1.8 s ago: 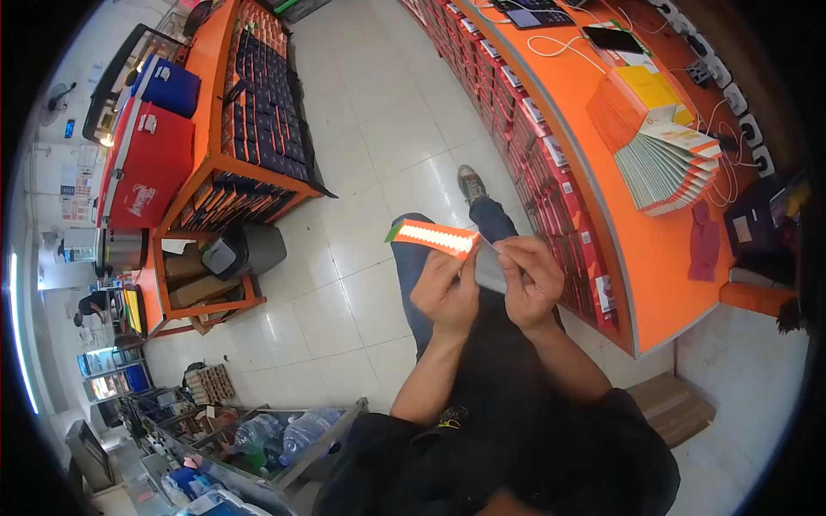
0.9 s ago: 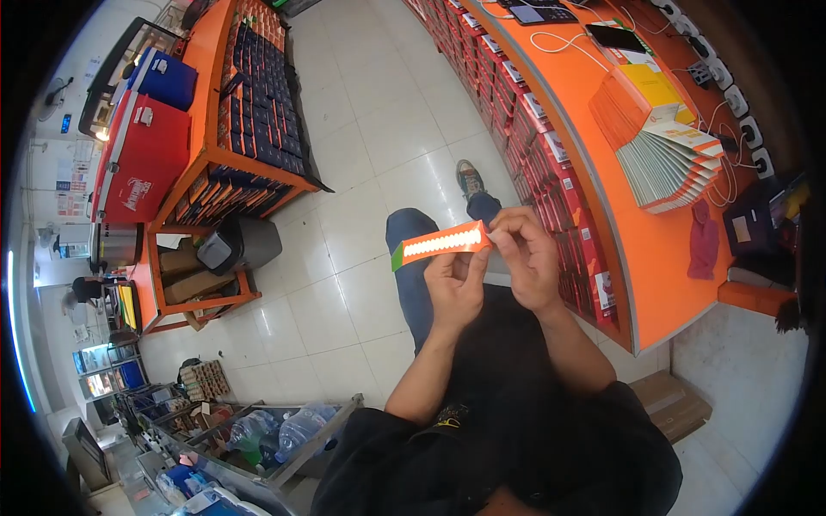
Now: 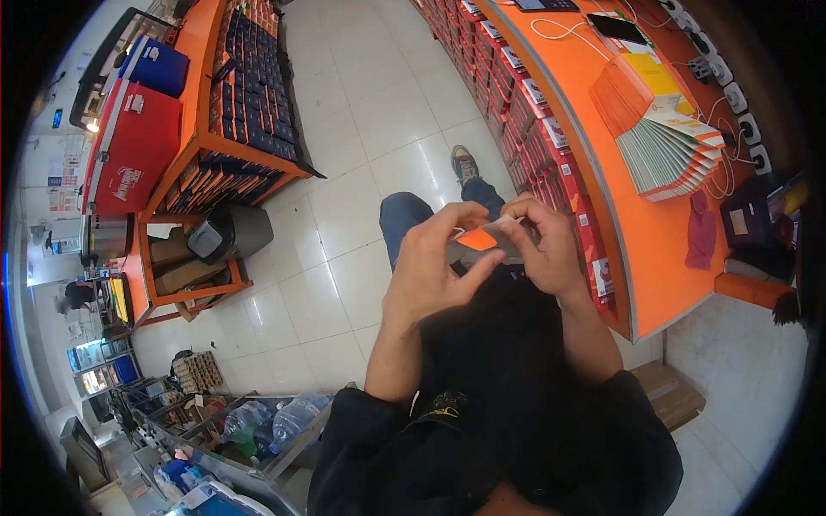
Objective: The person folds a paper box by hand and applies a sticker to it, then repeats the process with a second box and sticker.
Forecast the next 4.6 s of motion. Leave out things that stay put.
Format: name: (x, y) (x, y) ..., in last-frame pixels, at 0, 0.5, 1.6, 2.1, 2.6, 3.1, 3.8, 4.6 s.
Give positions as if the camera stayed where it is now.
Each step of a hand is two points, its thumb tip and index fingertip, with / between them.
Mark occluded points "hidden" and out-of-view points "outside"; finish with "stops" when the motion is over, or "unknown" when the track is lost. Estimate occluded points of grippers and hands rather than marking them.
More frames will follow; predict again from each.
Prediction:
orange, yellow and green paper box: (480, 245) (479, 248) (495, 273) (491, 270) (481, 260) (483, 261) (439, 215) (441, 219)
left hand: (490, 241)/(486, 227) (480, 242)/(481, 232) (478, 255)/(487, 242) (476, 245)/(479, 235) (472, 240)/(471, 242) (475, 248)/(471, 247) (445, 240)/(441, 231) (471, 244)/(467, 233)
right hand: (505, 224)/(505, 220) (498, 238)/(499, 234) (502, 247)/(492, 248) (498, 243)/(488, 244) (483, 247)/(479, 240) (487, 249)/(483, 249) (491, 250)/(490, 243) (489, 235)/(489, 230)

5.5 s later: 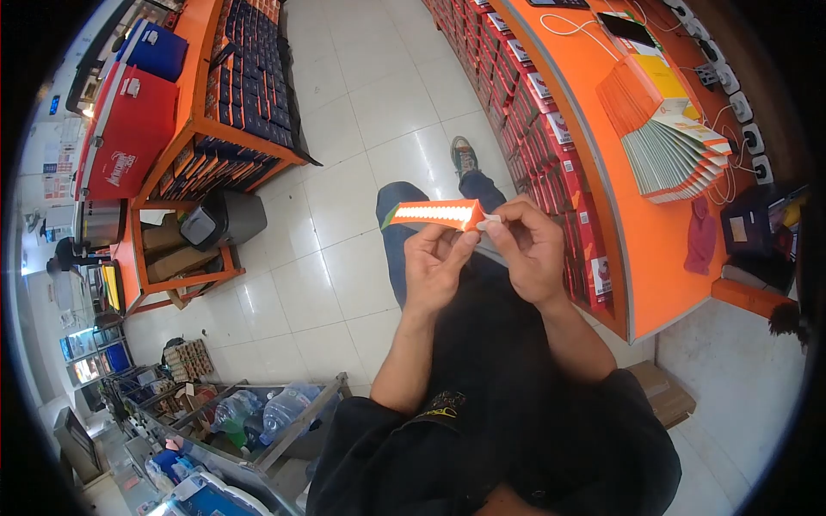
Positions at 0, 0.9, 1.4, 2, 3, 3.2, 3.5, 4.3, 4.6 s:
orange, yellow and green paper box: (443, 219) (435, 217) (437, 235) (390, 201) (398, 233) stops
left hand: (475, 234)/(472, 211) (468, 231)/(468, 217) (482, 243)/(476, 222) (462, 281)/(453, 284) (462, 282)/(465, 280) (461, 280)/(464, 278) (461, 279)/(463, 278) (470, 286)/(467, 280) (470, 285)/(467, 281)
right hand: (488, 225)/(487, 223) (484, 238)/(485, 232) (482, 236)/(500, 234) (475, 249)/(467, 243) (470, 270)/(469, 269) (471, 270)/(471, 270) (469, 271)/(471, 273) (473, 279)/(477, 277) (472, 280)/(476, 279)

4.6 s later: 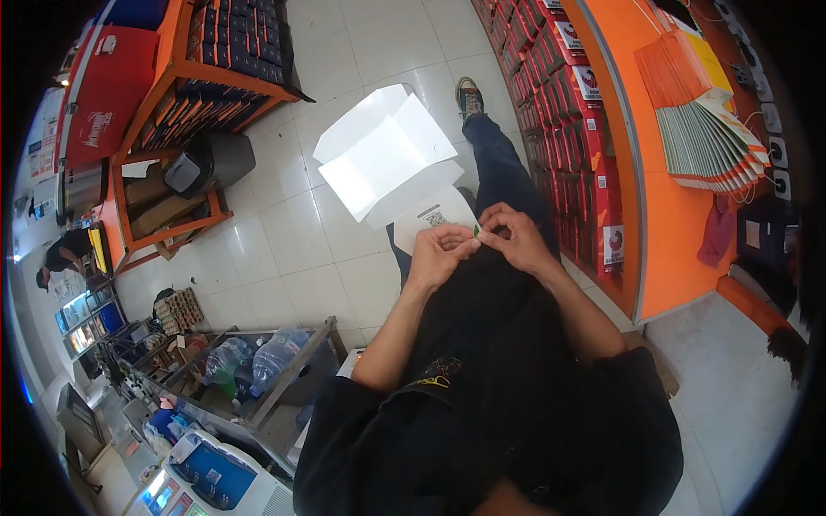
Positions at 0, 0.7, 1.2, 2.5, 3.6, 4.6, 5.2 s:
orange, yellow and green paper box: (403, 175) (409, 168) (423, 163) (429, 211) (444, 240) (435, 200) (440, 197)
left hand: (477, 242)/(474, 237) (477, 238)/(477, 237) (474, 196)/(439, 182) (464, 226)/(462, 217) (393, 186)/(439, 197) (458, 201)/(471, 209) (463, 220)/(466, 216)
right hand: (480, 237)/(484, 236) (479, 238)/(484, 237) (474, 247)/(481, 242) (471, 214)/(470, 209) (473, 236)/(482, 237) (478, 229)/(477, 220) (481, 217)/(482, 219)

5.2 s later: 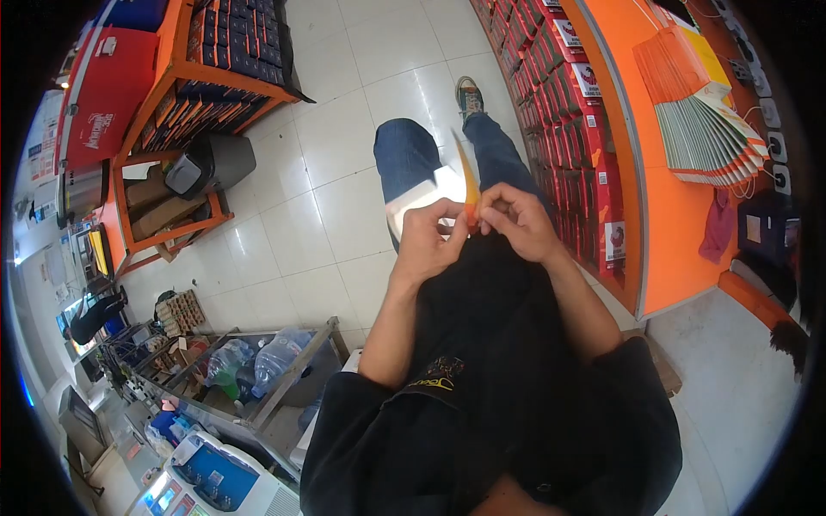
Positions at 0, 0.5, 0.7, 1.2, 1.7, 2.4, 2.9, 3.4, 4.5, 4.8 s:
orange, yellow and green paper box: (441, 193) (473, 175) (476, 162) (524, 148) (492, 174) (488, 172) (515, 209) (525, 232) (519, 226) (514, 210)
left hand: (464, 216)/(468, 212) (438, 184)/(444, 185) (442, 166)/(447, 167) (470, 169)/(479, 169) (485, 169)/(483, 160) (502, 172)/(501, 162) (492, 174)/(488, 149) (495, 186)/(496, 179) (505, 186)/(499, 176) (497, 165)/(492, 151)
right hand: (483, 213)/(483, 215) (685, 217)/(687, 213) (700, 230)/(709, 233) (537, 226)/(549, 179) (532, 180)/(523, 159) (530, 164)/(535, 153) (542, 148)/(546, 145) (514, 186)/(517, 180) (511, 171)/(501, 175) (519, 151)/(512, 155)

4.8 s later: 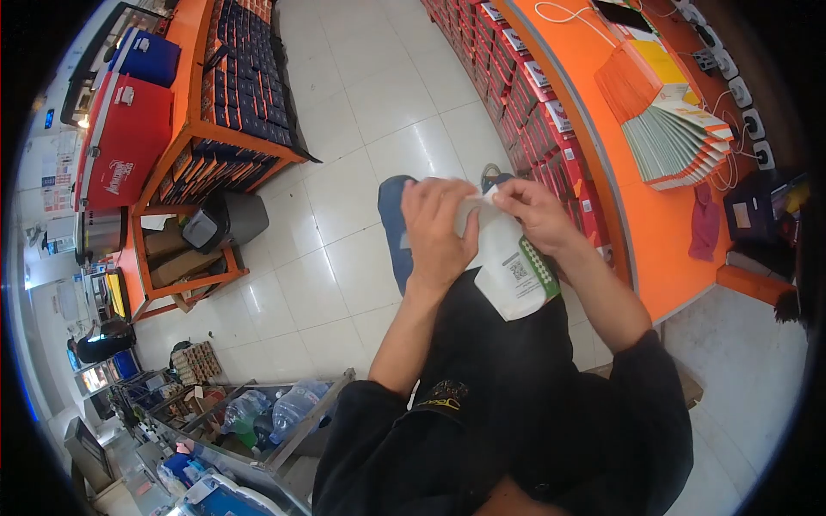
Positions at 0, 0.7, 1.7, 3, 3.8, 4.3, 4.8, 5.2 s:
orange, yellow and green paper box: (496, 245) (434, 201) (420, 205) (452, 190) (455, 221) (459, 233) stops
left hand: (475, 208)/(469, 197) (481, 215)/(483, 200) (466, 212)/(463, 200) (485, 232)/(490, 243) (465, 225)/(463, 215) (468, 228)/(467, 208) (466, 224)/(465, 212) (467, 225)/(463, 218)
right hand: (495, 194)/(491, 198) (503, 202)/(495, 190) (485, 214)/(473, 211) (498, 206)/(503, 198) (485, 217)/(487, 210) (484, 217)/(487, 213) (480, 217)/(485, 212) (478, 222)/(482, 216)

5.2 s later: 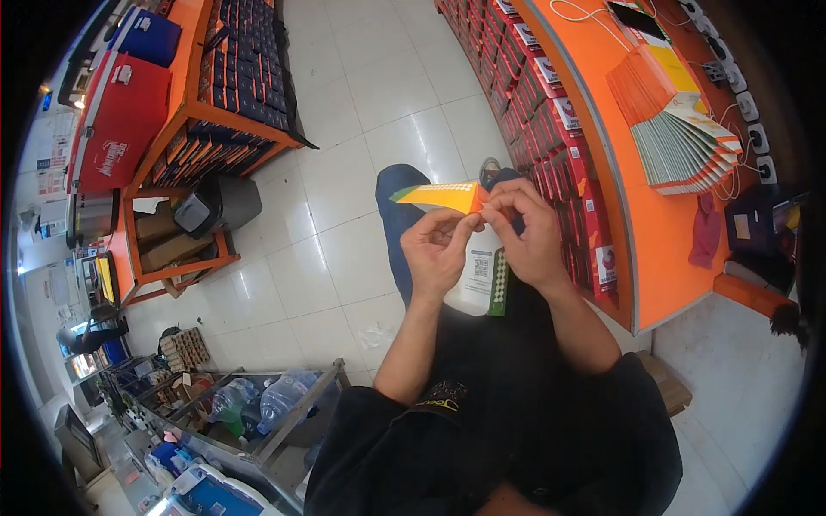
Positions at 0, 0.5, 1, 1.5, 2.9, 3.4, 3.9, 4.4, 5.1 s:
orange, yellow and green paper box: (462, 222) (455, 220) (450, 225) (401, 190) (417, 247) (410, 239) (416, 240) (427, 255) (432, 256)
left hand: (473, 218)/(470, 210) (471, 221)/(466, 201) (492, 235)/(483, 199) (463, 246)/(454, 241) (472, 262)/(471, 255) (477, 260)/(475, 252) (444, 228)/(443, 230) (456, 242)/(459, 235) (470, 252)/(469, 245)
right hand: (486, 215)/(491, 209) (484, 222)/(484, 214) (494, 208)/(505, 211) (480, 226)/(485, 219) (480, 256)/(482, 255) (480, 256)/(483, 257) (475, 269)/(483, 265) (473, 234)/(473, 232) (477, 237)/(481, 234)

